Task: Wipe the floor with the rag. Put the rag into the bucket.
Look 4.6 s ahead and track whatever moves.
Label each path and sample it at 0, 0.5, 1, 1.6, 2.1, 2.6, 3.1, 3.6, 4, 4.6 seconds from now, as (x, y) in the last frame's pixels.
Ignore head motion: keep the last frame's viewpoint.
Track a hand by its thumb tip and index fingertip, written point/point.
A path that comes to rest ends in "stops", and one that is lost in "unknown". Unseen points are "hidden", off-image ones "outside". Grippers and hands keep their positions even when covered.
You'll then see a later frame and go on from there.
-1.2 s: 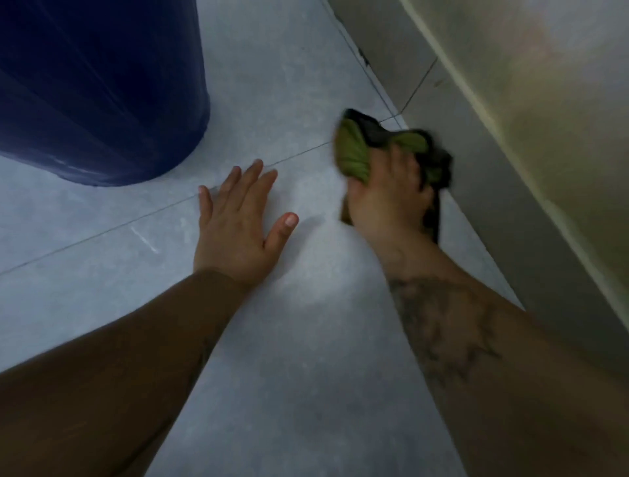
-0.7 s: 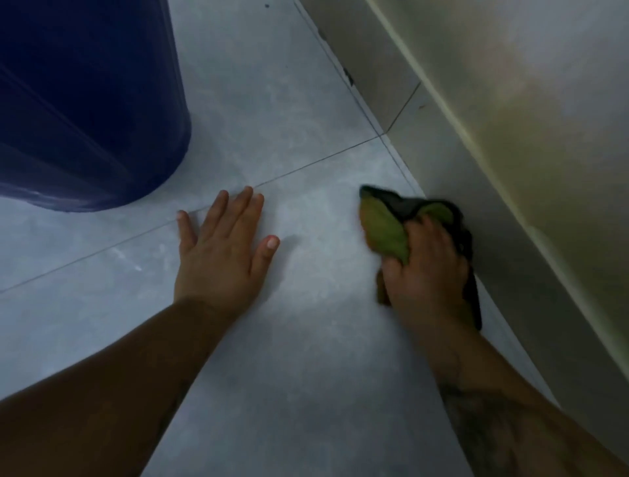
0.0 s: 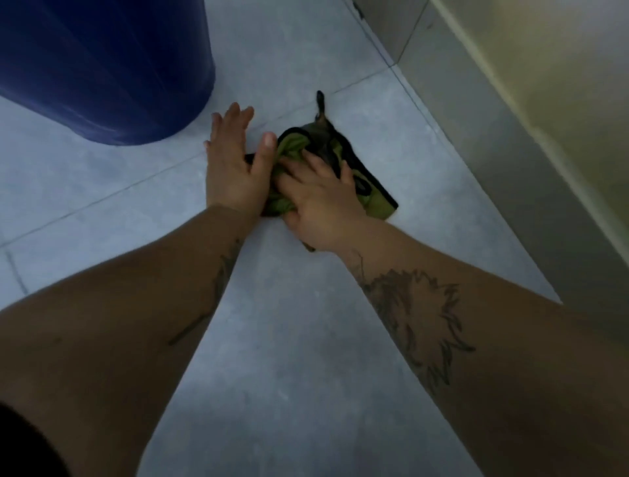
green and black rag: (320, 171) (388, 401) (521, 298) (546, 432) (363, 200) (408, 138) (356, 226) (345, 354) (358, 369) hidden
left hand: (265, 131)/(248, 108) (319, 256)/(308, 228) (323, 256)/(309, 218) (325, 258)/(307, 220) (314, 246)/(290, 207) (259, 220)/(234, 181) (270, 224)/(230, 181) (314, 333)/(279, 282) (304, 354)/(291, 332) unknown
right hand: (284, 207)/(269, 169) (366, 465)/(356, 431) (479, 268)/(515, 268) (499, 434)/(523, 414) (319, 217)/(327, 182) (365, 133)/(395, 117) (334, 268)/(323, 233) (354, 316)/(359, 276) (351, 317)/(356, 309) unknown

